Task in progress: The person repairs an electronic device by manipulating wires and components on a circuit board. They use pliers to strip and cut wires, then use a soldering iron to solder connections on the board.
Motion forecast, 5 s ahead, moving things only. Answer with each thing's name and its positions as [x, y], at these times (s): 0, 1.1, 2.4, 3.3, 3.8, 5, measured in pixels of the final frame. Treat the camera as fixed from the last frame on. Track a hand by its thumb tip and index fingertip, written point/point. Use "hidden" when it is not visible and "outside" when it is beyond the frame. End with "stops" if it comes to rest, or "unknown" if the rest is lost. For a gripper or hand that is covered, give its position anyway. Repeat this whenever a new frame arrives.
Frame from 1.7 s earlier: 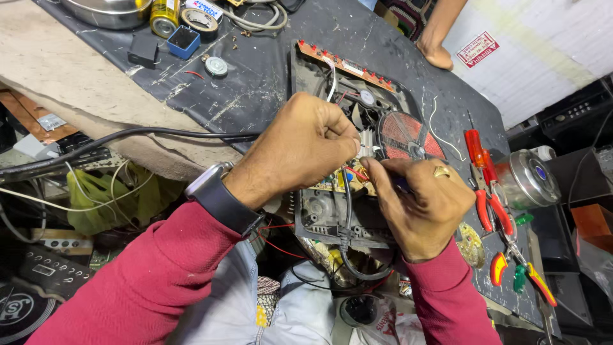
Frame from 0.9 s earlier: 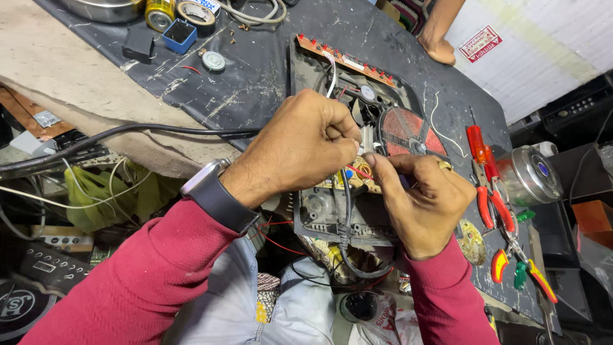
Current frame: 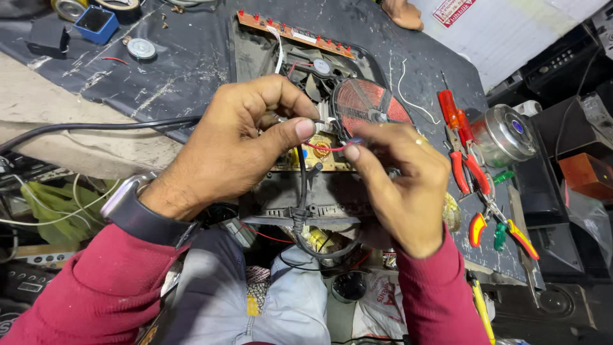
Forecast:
round tin of soldering flux: [451, 213] [451, 213] [353, 178] [350, 177] [396, 181] [446, 202]
red wire with blue connector: [330, 149] [330, 173] stops
left hand: [310, 127]/[312, 122] [305, 142]/[302, 140] [332, 161]/[338, 143] [326, 160]/[332, 138] [332, 136]/[323, 133] [292, 113]/[282, 113]
right hand: [352, 148]/[359, 126] [431, 228]/[483, 190] [322, 207]/[372, 144] [322, 206]/[373, 148] [372, 208]/[434, 162] [448, 332]/[432, 333]

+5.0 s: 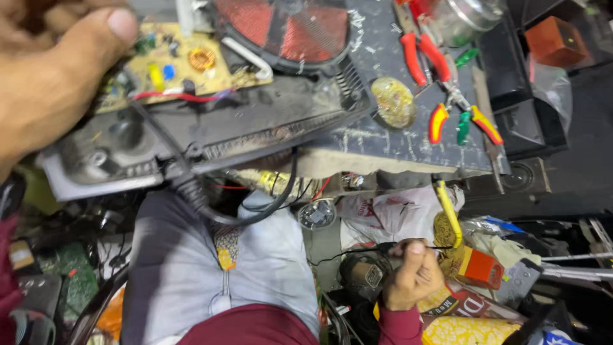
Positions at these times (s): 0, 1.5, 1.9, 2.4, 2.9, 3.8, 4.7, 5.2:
red spool of solder wire: hidden [485, 159] [435, 94] [422, 75] stops
yellow soldering iron: [443, 196] [443, 196] [443, 196] [443, 196] [449, 199] [489, 161] [501, 150] [481, 141]
left hand: [126, 22]/[117, 26] [134, 42]/[132, 38] [147, 50]/[143, 44] [142, 48]/[141, 46] [132, 46]/[130, 47] [141, 40]/[134, 42] [127, 48]/[119, 44] [123, 40]/[118, 39]
right hand: [417, 244]/[402, 247] [465, 176]/[505, 143] [420, 107]/[463, 67] [469, 190]/[477, 192] [460, 210]/[455, 194] [513, 160]/[503, 164] [532, 146]/[518, 156] [513, 138]/[500, 150]

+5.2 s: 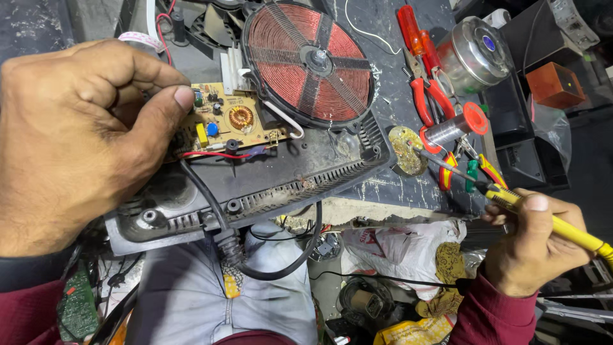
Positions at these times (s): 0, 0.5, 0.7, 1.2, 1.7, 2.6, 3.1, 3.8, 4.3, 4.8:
yellow soldering iron: [508, 199] [534, 192] [533, 192] [569, 277] [486, 258] [443, 264] hidden hidden hidden hidden
left hand: [183, 84]/[178, 81] [185, 82]/[177, 79] [181, 78]/[173, 75] [160, 75]/[165, 73] [175, 83]/[169, 75] [176, 102]/[171, 100] [166, 110]/[165, 103] [163, 127]/[166, 114] [160, 135]/[162, 117] [175, 131]/[172, 123]
right hand: [540, 201]/[523, 208] [572, 189]/[544, 205] [571, 188]/[544, 204] outside/[579, 285] [512, 263]/[493, 265] [442, 171]/[438, 178] [431, 166]/[432, 174] [383, 180]/[391, 173] [383, 173]/[389, 171] [385, 172]/[391, 170]

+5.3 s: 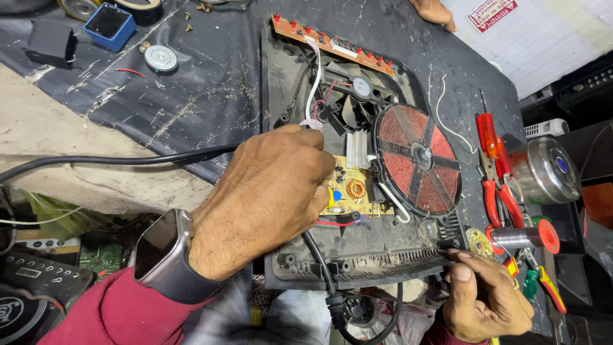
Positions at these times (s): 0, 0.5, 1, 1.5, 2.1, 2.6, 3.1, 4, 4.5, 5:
black wire with metal terminal: hidden hidden hidden [307, 179] [303, 185] [308, 182] [313, 183] [314, 178] [316, 207] [342, 201]
left hand: [316, 188]/[311, 184] [316, 187]/[311, 182] [311, 187]/[307, 184] [321, 177]/[318, 170] [319, 184]/[316, 177] [322, 184]/[328, 160] [319, 190]/[328, 167] [315, 187]/[319, 170] [334, 198]/[333, 176] [353, 211]/[354, 187]
right hand: [462, 256]/[464, 254] [465, 257]/[467, 256] [468, 260]/[470, 257] [469, 259]/[470, 257] [472, 259]/[471, 258] [473, 259]/[474, 258] [475, 259]/[476, 257] [476, 283]/[486, 276] [456, 258]/[450, 254] [437, 228]/[443, 215]

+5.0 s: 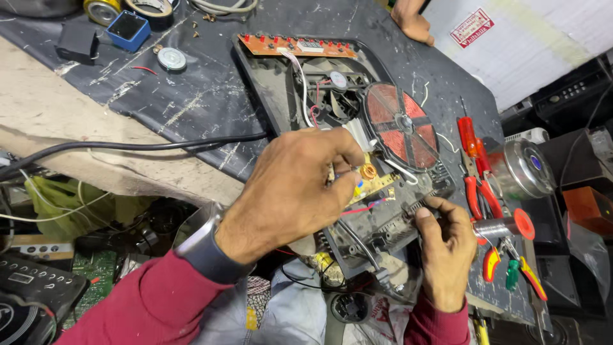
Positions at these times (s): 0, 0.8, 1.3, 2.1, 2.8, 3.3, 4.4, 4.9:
yellow soldering iron: [481, 331] [481, 331] [481, 331] [481, 331] [477, 328] outside [547, 296] [574, 307]
left hand: [352, 178]/[353, 160] [346, 160]/[349, 158] [345, 171]/[350, 163] [347, 179]/[351, 171] [353, 171]/[354, 164] [350, 169]/[348, 161] stops
right hand: [423, 212]/[428, 201] [432, 213]/[430, 211] [431, 214]/[429, 211] [433, 216]/[433, 212] outside/[454, 331] outside [562, 294]/[556, 298] [602, 308]/[583, 312]

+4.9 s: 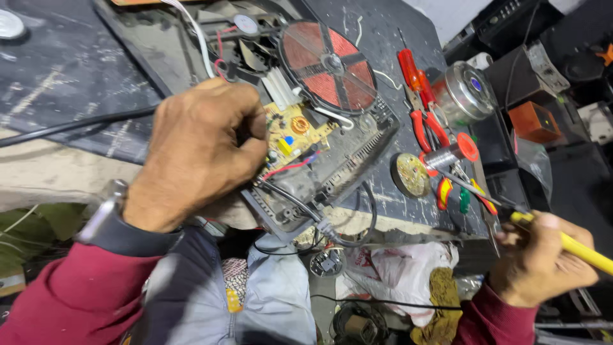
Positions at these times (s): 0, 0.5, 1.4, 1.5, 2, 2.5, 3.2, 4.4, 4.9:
yellow soldering iron: [527, 222] [545, 103] [355, 27] [354, 28] [357, 33] [351, 27] [395, 10] [541, 260] [492, 173]
left hand: [257, 134]/[252, 125] [250, 144]/[247, 135] [264, 143]/[260, 121] [264, 142]/[261, 119] [263, 139]/[261, 118] [265, 143]/[261, 120] [259, 150]/[254, 134] [273, 130]/[259, 122] [273, 128]/[257, 118]
right hand: [550, 218]/[534, 226] [537, 82]/[514, 108] outside/[349, 13] outside/[348, 13] outside/[363, 14] outside/[354, 20] outside [561, 269]/[552, 253] [452, 175]/[495, 156]

